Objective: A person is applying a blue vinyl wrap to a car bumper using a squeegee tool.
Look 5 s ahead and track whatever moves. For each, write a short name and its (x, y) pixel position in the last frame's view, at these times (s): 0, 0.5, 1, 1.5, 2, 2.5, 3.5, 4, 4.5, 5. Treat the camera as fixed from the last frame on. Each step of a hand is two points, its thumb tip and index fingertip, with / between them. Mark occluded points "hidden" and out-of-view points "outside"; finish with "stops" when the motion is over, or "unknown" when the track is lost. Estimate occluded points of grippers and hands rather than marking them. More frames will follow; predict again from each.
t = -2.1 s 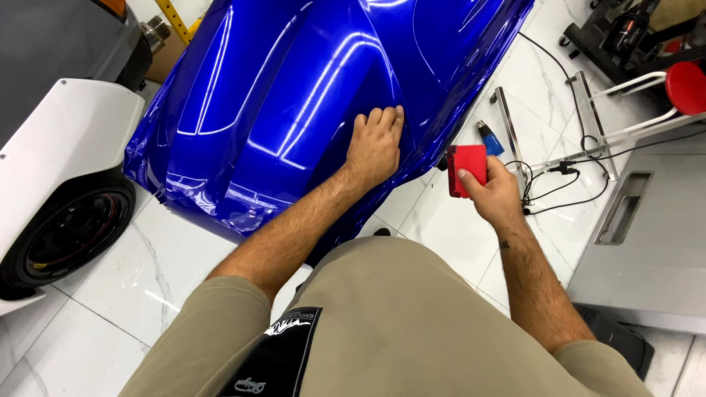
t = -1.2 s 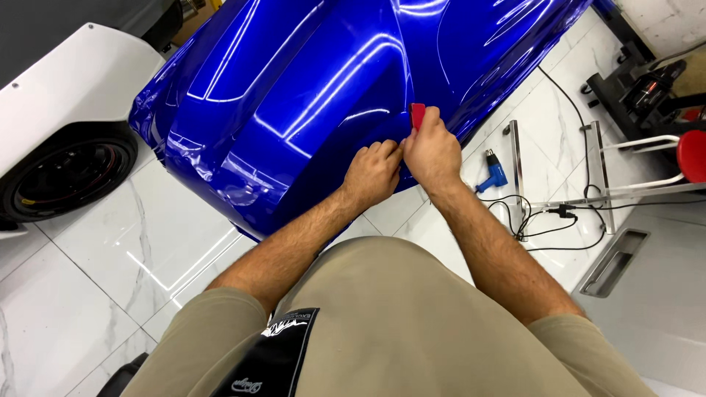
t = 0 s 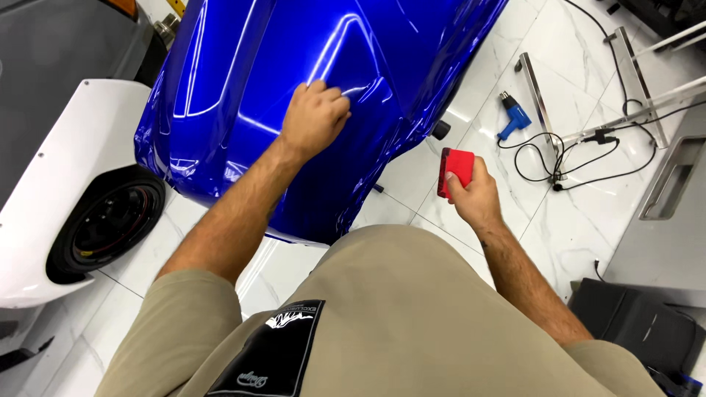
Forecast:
red squeegee: (456, 173) (486, 187) (502, 205) (491, 189) (433, 99) (266, 51) (223, 192) (245, 146) (213, 179) (229, 200)
left hand: (350, 111)/(338, 113) (336, 125)/(327, 128) (372, 81)/(369, 77) (383, 78)/(376, 68) (333, 214)/(338, 214) (295, 338)/(295, 340) (90, 263)/(96, 255) (107, 149)/(117, 142) (156, 74)/(180, 86) (139, 27)/(191, 74)
right hand: (451, 177)/(459, 170) (482, 190)/(489, 183) (497, 205)/(506, 200) (487, 189)/(496, 183) (428, 100)/(429, 94) (283, 60)/(274, 44) (235, 201)/(224, 185) (247, 154)/(244, 137) (211, 195)/(216, 167) (225, 207)/(235, 196)

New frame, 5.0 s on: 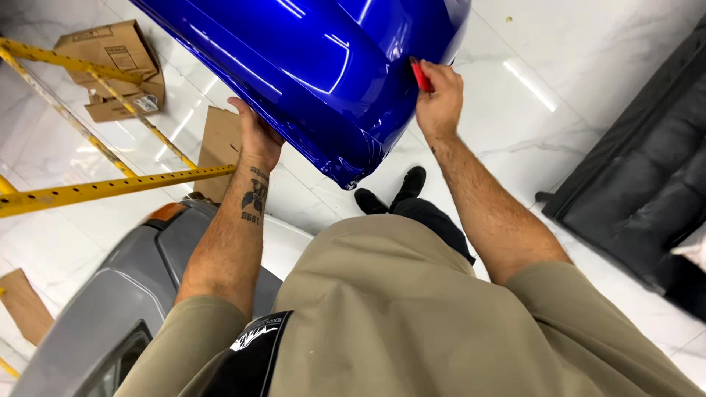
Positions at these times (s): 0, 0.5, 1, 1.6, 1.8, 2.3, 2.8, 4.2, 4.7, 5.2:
red squeegee: (421, 75) (374, 149) (370, 139) (370, 150) (397, 144) (377, 134) (413, 120) (383, 154) stops
left hand: (228, 101)/(274, 89) (219, 97)/(268, 98) (224, 90)/(279, 96) (208, 86)/(265, 91) (207, 84)/(266, 93) (215, 78)/(274, 91) (222, 79)/(277, 94) (238, 92)/(288, 110) stops
right hand: (427, 86)/(420, 61) (380, 150)/(372, 137) (378, 140)/(371, 125) (374, 150)/(370, 138) (387, 147)/(392, 138) (371, 132)/(381, 128) (410, 115)/(416, 120) (385, 152)/(386, 148) (364, 146)/(397, 114) (362, 149)/(395, 116)

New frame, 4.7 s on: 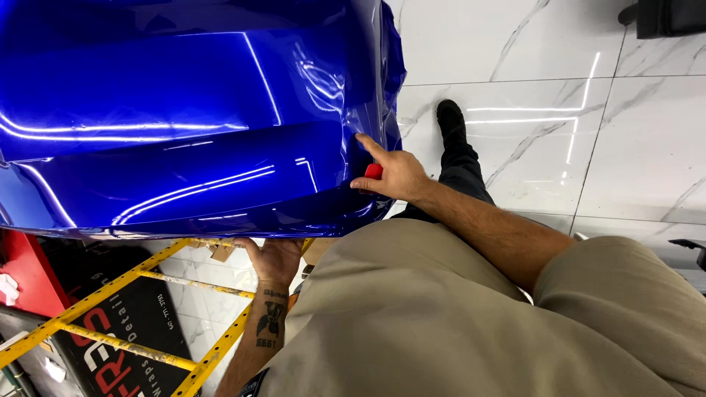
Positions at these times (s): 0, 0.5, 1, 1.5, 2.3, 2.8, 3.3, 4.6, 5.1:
red squeegee: (374, 173) (375, 175) (373, 173) (389, 168) (382, 169) (394, 165) (358, 52) (392, 76) (378, 102)
right hand: (352, 186)/(356, 135) (354, 188)/(358, 135) (352, 186)/(357, 132) (367, 174)/(374, 122) (358, 164)/(371, 120) (378, 170)/(376, 135) (358, 61)/(348, 50) (375, 99)/(369, 54) (358, 121)/(360, 83)

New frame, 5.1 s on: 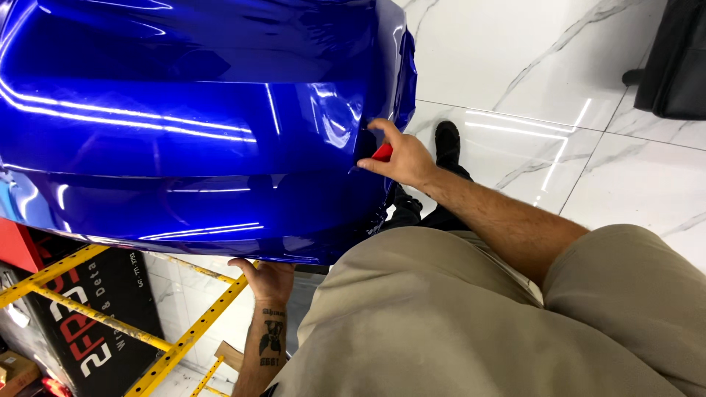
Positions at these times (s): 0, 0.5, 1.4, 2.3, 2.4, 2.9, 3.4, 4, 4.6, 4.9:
red squeegee: (383, 152) (382, 153) (382, 163) (342, 92) (336, 123) (372, 156) (401, 137) (223, 214) (279, 214) (275, 212)
left hand: (223, 259)/(270, 231) (226, 262)/(269, 230) (229, 262)/(269, 229) (239, 269)/(277, 228) (239, 269)/(277, 229) (252, 253)/(281, 224) (298, 220)/(302, 219) (306, 217)/(307, 210) (303, 228)/(308, 222) (307, 229)/(313, 223)
right hand: (360, 167)/(369, 129) (360, 166)/(370, 131) (362, 176)/(371, 129) (339, 96)/(331, 85) (328, 127)/(321, 118) (368, 152)/(353, 151) (387, 129)/(391, 113) (230, 223)/(213, 209) (284, 218)/(279, 204) (277, 215)/(275, 203)

